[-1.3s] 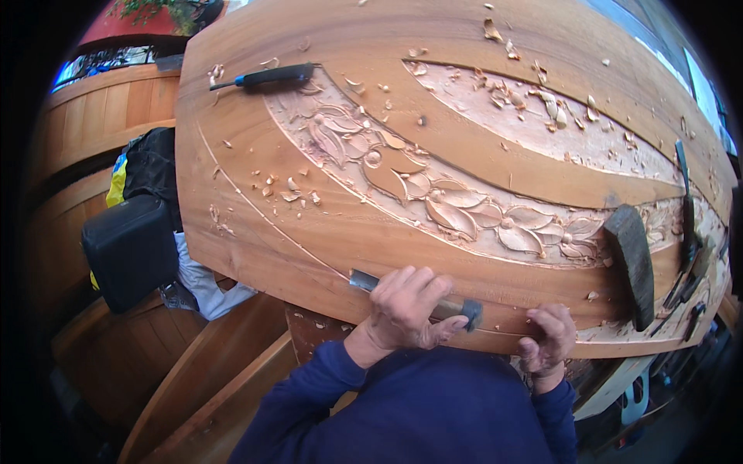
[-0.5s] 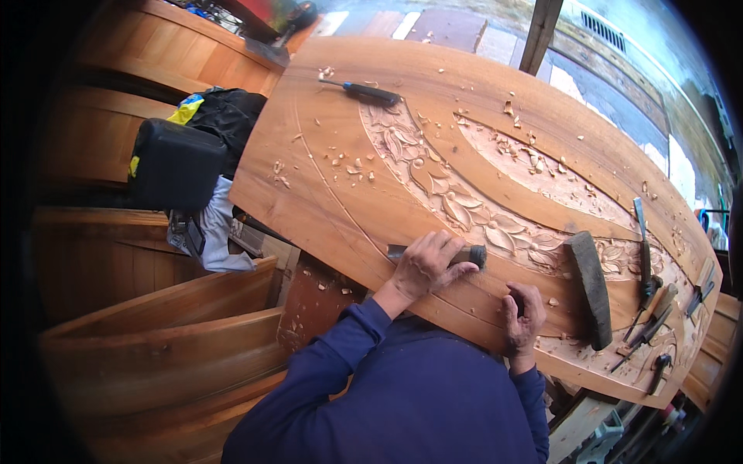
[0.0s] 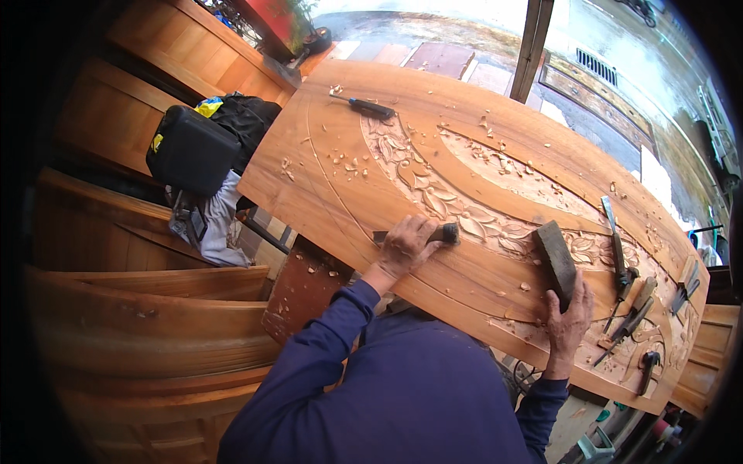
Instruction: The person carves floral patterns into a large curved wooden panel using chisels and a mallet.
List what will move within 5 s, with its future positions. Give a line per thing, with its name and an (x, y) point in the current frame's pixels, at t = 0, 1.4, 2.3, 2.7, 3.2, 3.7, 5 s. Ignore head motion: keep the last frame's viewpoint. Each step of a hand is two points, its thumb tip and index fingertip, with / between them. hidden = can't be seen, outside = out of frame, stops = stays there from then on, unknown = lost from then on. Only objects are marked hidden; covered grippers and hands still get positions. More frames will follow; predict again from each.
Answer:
wooden block mallet: (557, 264) (558, 301) (570, 316) (594, 297) (595, 250) (563, 293) (423, 327)
flat chisel with green-wrapped wooden handle: (616, 246) (612, 232) (482, 252) (493, 221) (495, 201) (482, 240) (433, 253)
gouge with shiny curved blade and wooden handle: (418, 234) hidden (579, 232) stops
left hand: (437, 245)/(436, 222) (608, 236)/(617, 235) (506, 274)/(507, 250) (526, 245)/(512, 225) (531, 216)/(518, 197) (511, 263)/(500, 245) (436, 275)/(435, 263)
right hand: (559, 293)/(584, 271) (555, 333)/(581, 328) (557, 341)/(582, 328) (557, 302)/(580, 291) (562, 272)/(584, 255) (541, 324)/(578, 297) (446, 310)/(464, 308)

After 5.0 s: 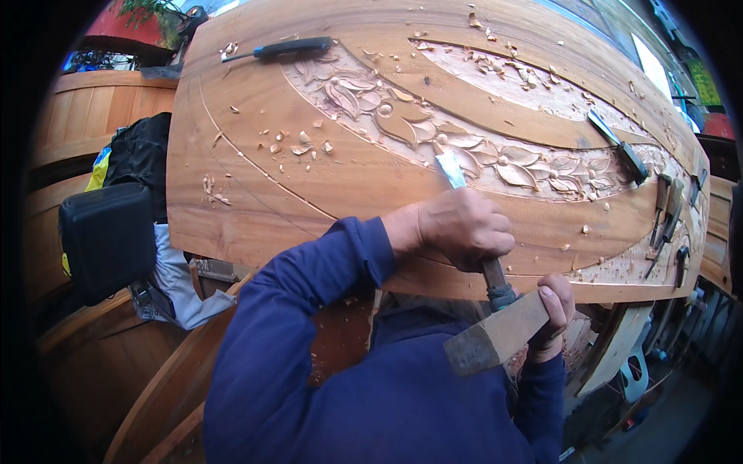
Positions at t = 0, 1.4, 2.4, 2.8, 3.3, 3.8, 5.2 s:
wooden block mallet: (502, 332) (501, 349) (448, 343) (427, 375) (382, 362) (358, 348) (586, 211)
flat chisel with green-wrapped wooden handle: (477, 232) (475, 232) (457, 232) (449, 231) (420, 232) (407, 224) (417, 231)
left hand: (490, 259)/(486, 245) (479, 260)/(481, 248) (451, 261)/(459, 248) (440, 264)/(448, 250) (424, 265)/(419, 237) (414, 254)/(410, 226) (464, 267)/(475, 177)
right hand: (517, 298)/(552, 303) (508, 296)/(542, 303) (482, 307)/(506, 315) (469, 314)/(489, 326) (448, 312)/(446, 322) (438, 311)/(410, 319) (566, 259)/(598, 226)

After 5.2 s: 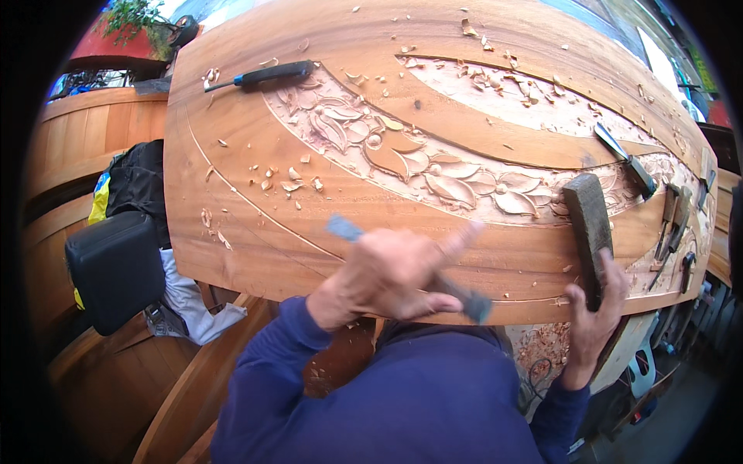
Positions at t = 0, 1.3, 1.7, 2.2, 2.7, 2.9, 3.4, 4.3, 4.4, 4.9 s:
wooden block mallet: (590, 235) (592, 231) (592, 231) (592, 231) (592, 231) (592, 221) (626, 240) (290, 50) (233, 87) (254, 100)
flat chisel with green-wrapped wooden handle: (412, 273) (480, 225) (550, 231) (588, 185) (341, 223) (319, 209) (341, 147) stops
left hand: (459, 305)/(471, 215) (505, 237)/(522, 191) (516, 272)/(543, 240) (396, 185)/(385, 153) (389, 222)/(355, 198) (333, 192)/(309, 180) (352, 135)/(327, 125) (362, 137)/(333, 127) stops
right hand: (566, 286)/(601, 253) (514, 247)/(507, 235) (564, 275)/(564, 248) (639, 216)/(640, 170) (561, 250)/(595, 188) (583, 247)/(614, 207) (630, 251)/(648, 232) (274, 52)/(242, 31) (260, 75)/(229, 68) (297, 73)/(273, 85)

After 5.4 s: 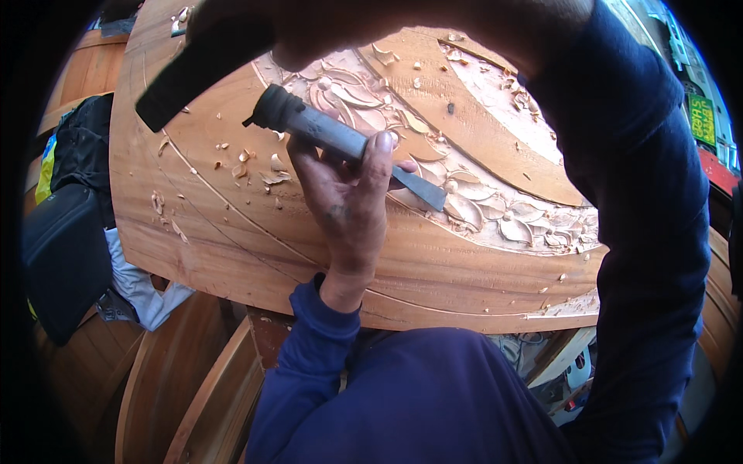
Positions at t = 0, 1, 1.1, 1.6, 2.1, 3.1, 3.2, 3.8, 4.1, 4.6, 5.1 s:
wooden block mallet: (209, 64) (231, 4) (295, 33) (293, 44) (264, 28) (193, 1) (298, 38) (296, 31) (282, 16) (560, 215) (593, 285)
flat chisel with green-wrapped wooden handle: (348, 143) (358, 127) (361, 124) (373, 126) (367, 128) (380, 121) (383, 122) (388, 129) (388, 133) (309, 158) (496, 246)
left hand: (378, 139)/(333, 112) (386, 128)/(346, 95) (393, 129)/(355, 94) (406, 133)/(370, 94) (390, 125)/(356, 90) (412, 131)/(378, 86) (416, 136)/(380, 88) (417, 138)/(381, 93) (421, 146)/(385, 99) (268, 131)/(319, 91) (486, 262)/(502, 185)
right hand: (316, 27)/(278, 39) outside (385, 29)/(298, 18) (387, 25)/(310, 20) (405, 2)/outside (393, 21)/outside (393, 23)/outside (409, 43)/(317, 26) (402, 37)/(322, 14) (566, 245)/(580, 206) (581, 293)/(618, 262)

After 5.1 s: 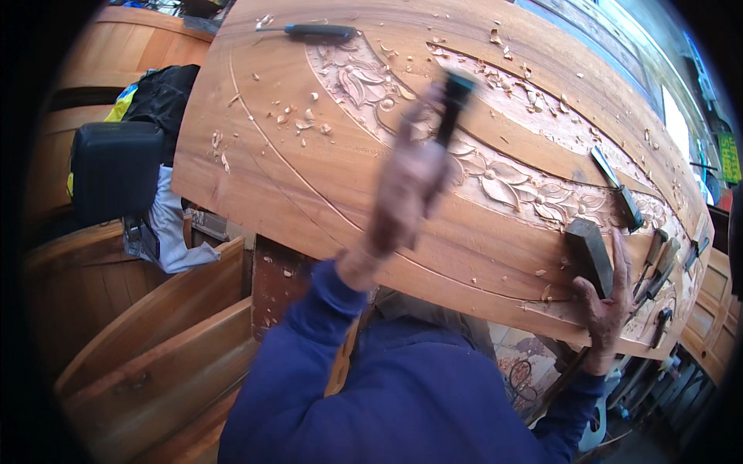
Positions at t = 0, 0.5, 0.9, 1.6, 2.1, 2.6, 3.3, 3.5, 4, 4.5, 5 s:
wooden block mallet: (591, 258) (606, 253) stops
flat chisel with green-wrapped wooden handle: (441, 145) (475, 96) (412, 80) (398, 90) (402, 92) (399, 98) (404, 100) (410, 111) (410, 111) (409, 115) (409, 104)
left hand: (425, 144)/(445, 104) (348, 92)/(332, 67) (340, 34)/(349, 15) (356, 29)/(362, 20) (340, 34)/(353, 19) (352, 28)/(363, 23) (352, 30)/(362, 22) (356, 37)/(364, 31) (351, 35)/(362, 33) (359, 34)/(370, 32) (359, 28)/(370, 25)
right hand: (581, 276)/(618, 234) (476, 37)/(460, 30) (406, 27)/(394, 25) (377, 36)/(368, 26) (378, 9)/(359, 19) (373, 34)/(356, 26) (376, 40)/(368, 29) (381, 45)/(370, 36) (378, 41)/(361, 33) (380, 48)/(366, 34) (382, 40)/(371, 29)

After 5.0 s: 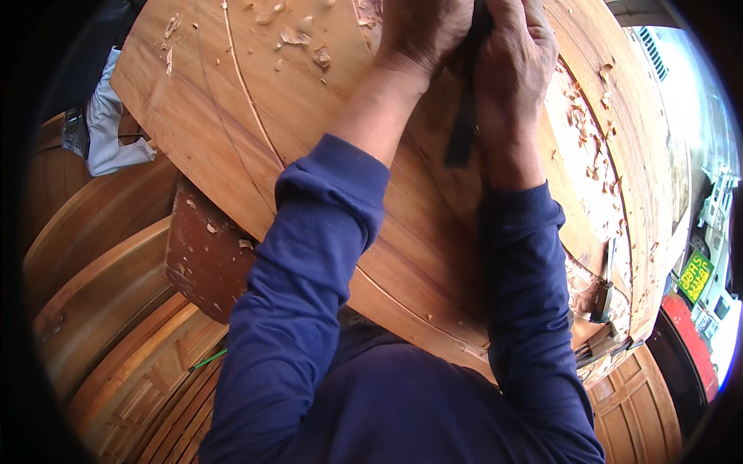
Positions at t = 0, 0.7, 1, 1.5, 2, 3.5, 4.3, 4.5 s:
flat chisel with green-wrapped wooden handle: (469, 75) (471, 98) (468, 90) (471, 103) (479, 96) (487, 52) (445, 54) (448, 58)

